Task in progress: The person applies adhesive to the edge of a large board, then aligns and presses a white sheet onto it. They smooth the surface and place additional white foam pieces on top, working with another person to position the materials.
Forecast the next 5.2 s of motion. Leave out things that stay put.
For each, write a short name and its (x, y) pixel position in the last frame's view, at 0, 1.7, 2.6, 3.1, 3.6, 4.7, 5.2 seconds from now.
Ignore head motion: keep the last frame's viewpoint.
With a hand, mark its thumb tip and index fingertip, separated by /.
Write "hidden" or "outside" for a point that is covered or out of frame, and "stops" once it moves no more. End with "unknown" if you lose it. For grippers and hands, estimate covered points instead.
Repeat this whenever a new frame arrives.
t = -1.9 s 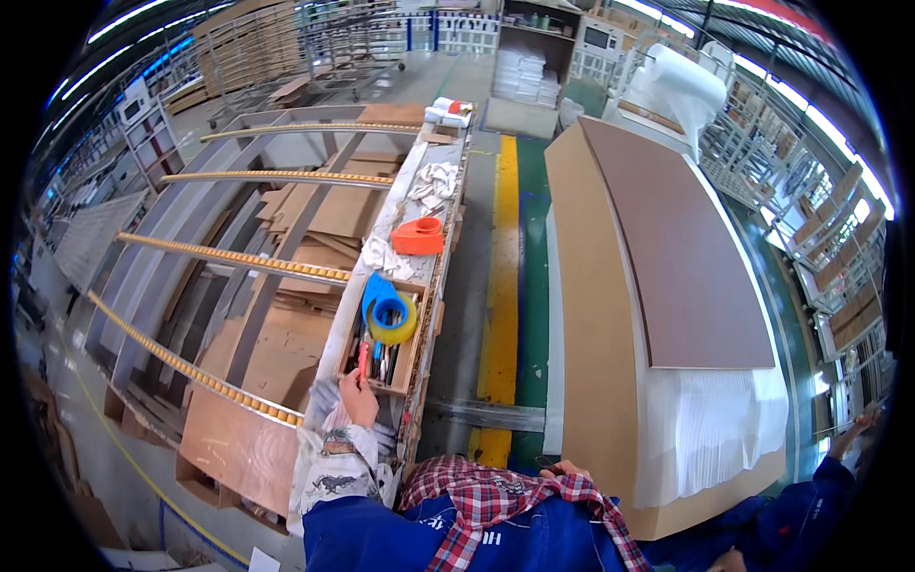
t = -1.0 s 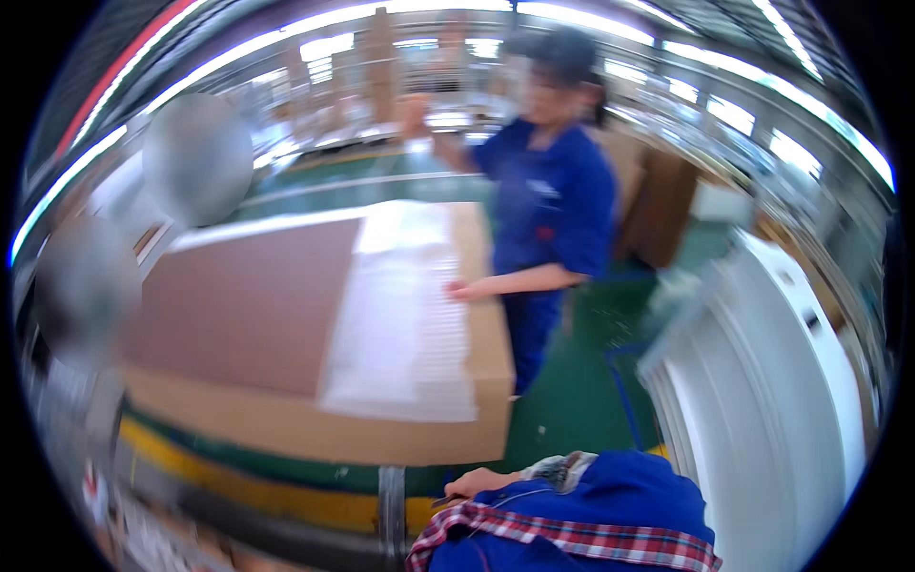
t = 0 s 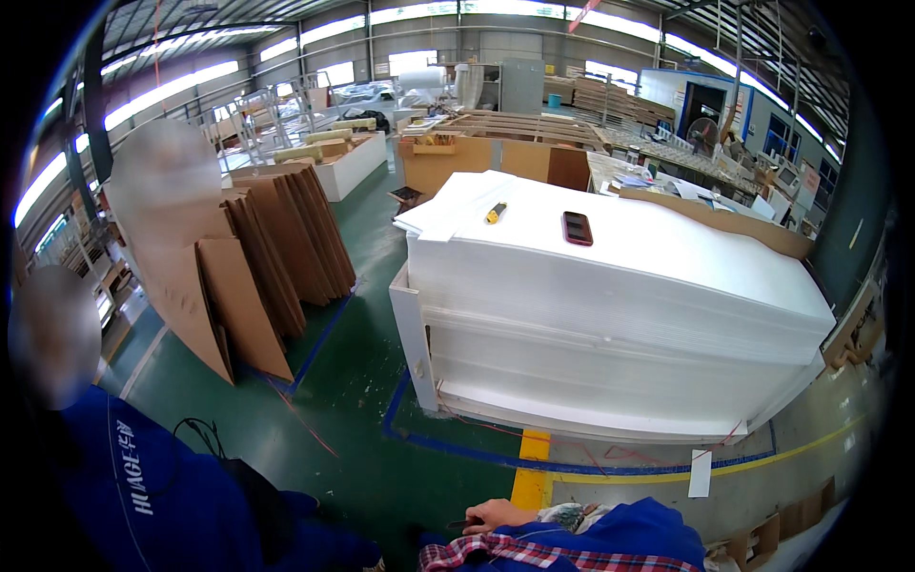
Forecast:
gray metal blade: (460, 525) hidden (372, 170) (373, 152) (375, 140) (395, 117) (415, 108)
left hand: (372, 566)/(368, 571) (384, 212)/(390, 207) (349, 113)/(358, 110) (354, 105)/(357, 106) (365, 101)/(366, 103) (380, 98)/(378, 95) (398, 94)/(396, 91)
right hand: (467, 530)/(472, 524) (401, 264)/(409, 267) (374, 180)/(376, 179) (383, 176)/(384, 177) (375, 148)/(375, 148) (394, 124)/(396, 123) (414, 114)/(416, 114)

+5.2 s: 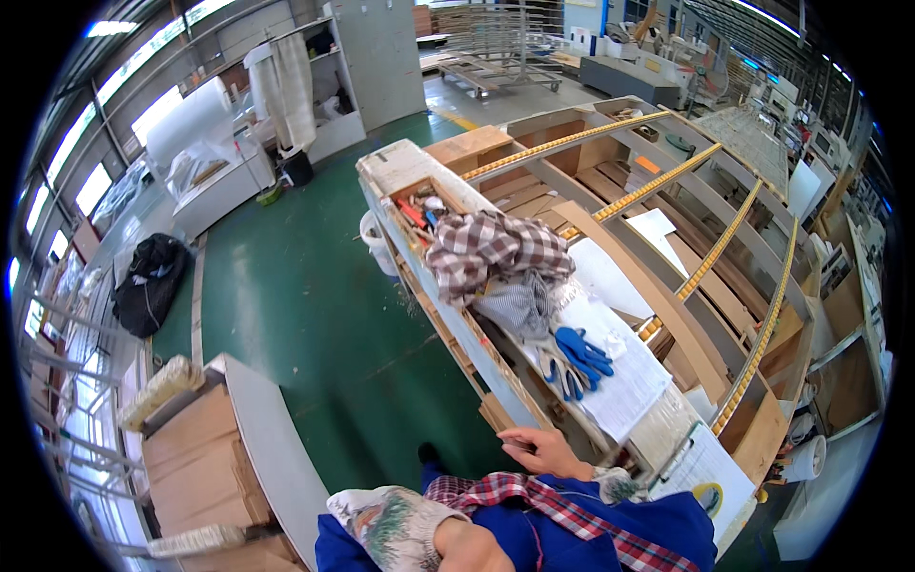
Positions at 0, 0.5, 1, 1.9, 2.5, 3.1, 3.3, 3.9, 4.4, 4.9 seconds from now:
small white glue bottle: (433, 204) (433, 204) (456, 221) (520, 270) (514, 308) (503, 289) (498, 291) (519, 314) (522, 320) (528, 328)
gray metal blade: (516, 443) hidden hidden hidden (626, 393) stops
blue and gray work glove: (579, 350) (579, 350) (579, 350) (579, 350) (579, 350) (579, 350) (579, 350) (599, 326) (548, 307) (547, 312)
left hand: outside (461, 295)/(469, 286) (433, 221)/(439, 207) (520, 281)/(524, 278) (519, 318)/(518, 318) (510, 301)/(507, 303) (505, 302)/(503, 303) (521, 329)/(520, 327) (523, 334)/(520, 340) (522, 338)/(522, 328)
right hand: (509, 451)/(504, 435) (500, 350)/(506, 337) (501, 346)/(513, 330) (621, 383)/(634, 384) (661, 469)/(653, 479) (544, 354)/(549, 359) (530, 341)/(546, 338) (599, 344)/(604, 353) (552, 330)/(545, 322) (545, 318)/(554, 325)

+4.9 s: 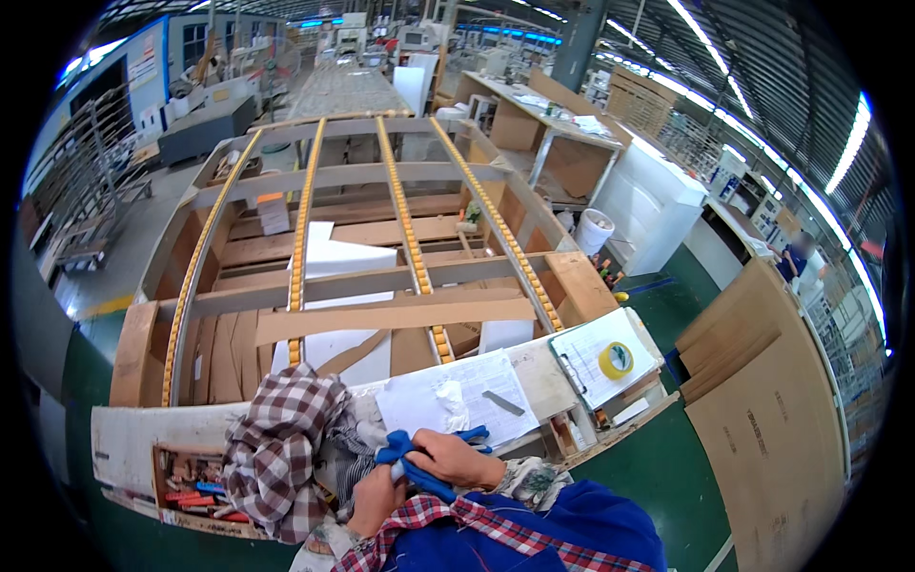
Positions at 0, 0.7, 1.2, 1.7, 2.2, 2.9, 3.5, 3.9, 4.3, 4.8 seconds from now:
blue and gray work glove: (406, 458) (392, 472) (376, 462) (369, 489) (364, 456) (381, 522) (362, 463) (375, 505) (371, 461) (390, 445)
left hand: (401, 479)/(389, 475) (399, 497)/(401, 486) (397, 478)/(394, 463) (411, 503)/(412, 495) (400, 468)/(395, 453) (412, 517)/(426, 508) (397, 482)/(393, 462) (389, 507)/(400, 490) (378, 456)/(367, 449) (393, 454)/(381, 449)
right hand: (408, 460)/(416, 453) (400, 459)/(409, 466) (393, 447)/(405, 461) (390, 483)/(402, 481) (383, 454)/(398, 460) (403, 517)/(421, 509) (376, 455)/(396, 460) (390, 498)/(408, 492) (380, 442)/(401, 454) (384, 413)/(393, 428)

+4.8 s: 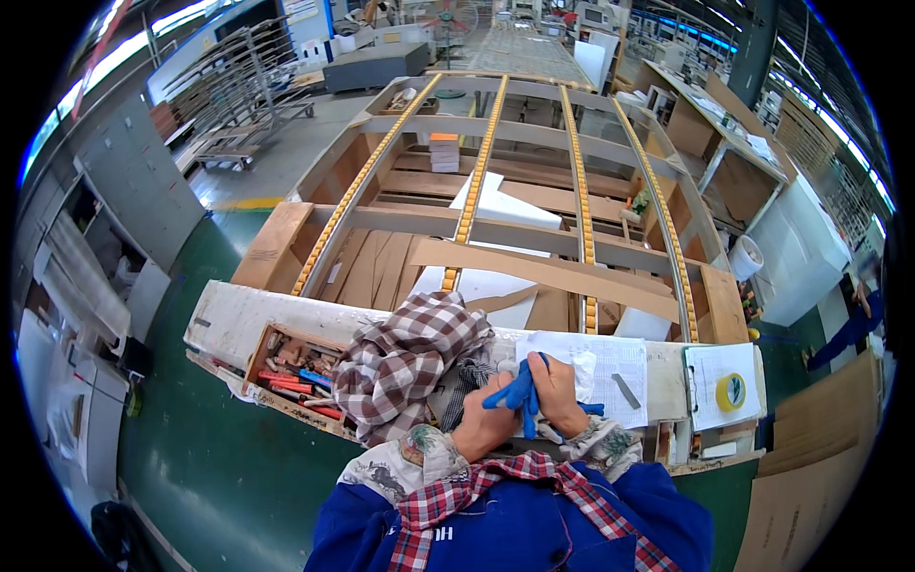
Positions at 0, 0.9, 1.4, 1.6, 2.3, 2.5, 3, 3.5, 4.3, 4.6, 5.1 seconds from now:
blue and gray work glove: (522, 390) (494, 412) (501, 403) (504, 379) (489, 450) (489, 447) (485, 373) (477, 449) (475, 368) (480, 435) (534, 398)
left hand: (518, 400)/(510, 391) (523, 411)/(524, 398) (519, 403)/(522, 386) (521, 390)/(522, 376) (501, 474)/(521, 460) (509, 449)/(520, 431) (515, 388)/(515, 375) (492, 462)/(517, 446) (511, 379)/(505, 361) (498, 432)/(514, 430) (536, 407)/(535, 400)
right hand: (532, 357)/(530, 375) (521, 376)/(524, 385) (534, 370)/(539, 380) (541, 345)/(541, 363) (515, 418)/(533, 418) (522, 403)/(532, 405) (528, 343)/(529, 359) (506, 417)/(526, 419) (518, 347)/(522, 356) (517, 411)/(531, 410) (542, 370)/(555, 374)

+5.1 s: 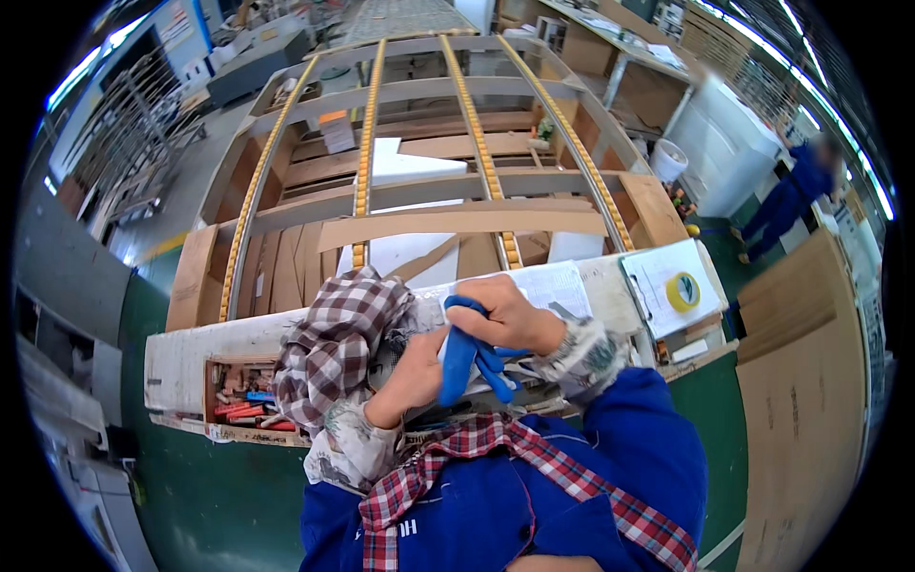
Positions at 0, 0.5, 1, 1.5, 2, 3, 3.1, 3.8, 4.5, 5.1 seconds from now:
small white glue bottle: (445, 347) (445, 337) (442, 334) (434, 348) (439, 361) (421, 382) (423, 386) (464, 395) (623, 430) (730, 410)
gray metal blade: (565, 315) (565, 315) (565, 315) (565, 315) (565, 315) (565, 315) (564, 316) (553, 319) (682, 433) (738, 430)
blue and gray work glove: (466, 352) (473, 323) (475, 316) (491, 353) (477, 349) stops
left hand: (466, 362)/(464, 354) (452, 342)/(434, 332) (438, 342)/(422, 326) (446, 352)/(419, 339) (450, 362)/(428, 344) (434, 369)/(430, 357) (437, 373)/(433, 361) (476, 394)/(477, 386) (633, 436)/(629, 428) (735, 419)/(731, 413)
right hand: (450, 325)/(468, 324) (476, 291)/(466, 304) (466, 342)/(480, 301) (486, 341)/(483, 315) (464, 376)/(463, 365) (520, 328)/(524, 312) (537, 325)/(542, 312) (563, 335)/(565, 334) (670, 447)/(680, 437) (733, 440)/(743, 433)

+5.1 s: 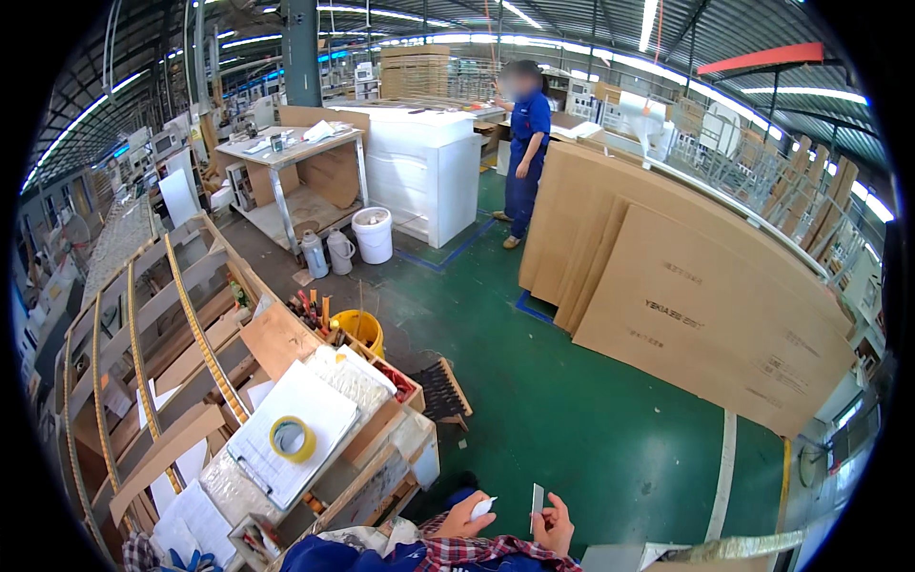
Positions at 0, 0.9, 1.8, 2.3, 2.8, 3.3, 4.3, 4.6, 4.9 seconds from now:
small white glue bottle: (482, 508) (514, 283) (476, 191) (503, 160) (487, 155) (524, 138) (584, 145) (602, 143) (608, 145)
gray metal blade: (538, 500) (546, 311) (498, 184) (520, 170) (506, 136) (541, 141) (600, 141) (615, 145) (621, 148)
left hand: (496, 514)/(491, 506) (522, 276)/(523, 291) (475, 186)/(480, 192) (507, 159)/(506, 163) (495, 156)/(493, 158) (527, 140)/(526, 141) (586, 147)/(586, 147) (604, 145)/(603, 145) (611, 147)/(610, 148)
right hand: (539, 515)/(554, 495) (549, 327)/(553, 313) (501, 193)/(501, 186) (520, 178)/(524, 175) (509, 142)/(509, 137) (539, 146)/(542, 144) (598, 146)/(601, 145) (612, 149)/(613, 148) (620, 152)/(620, 151)

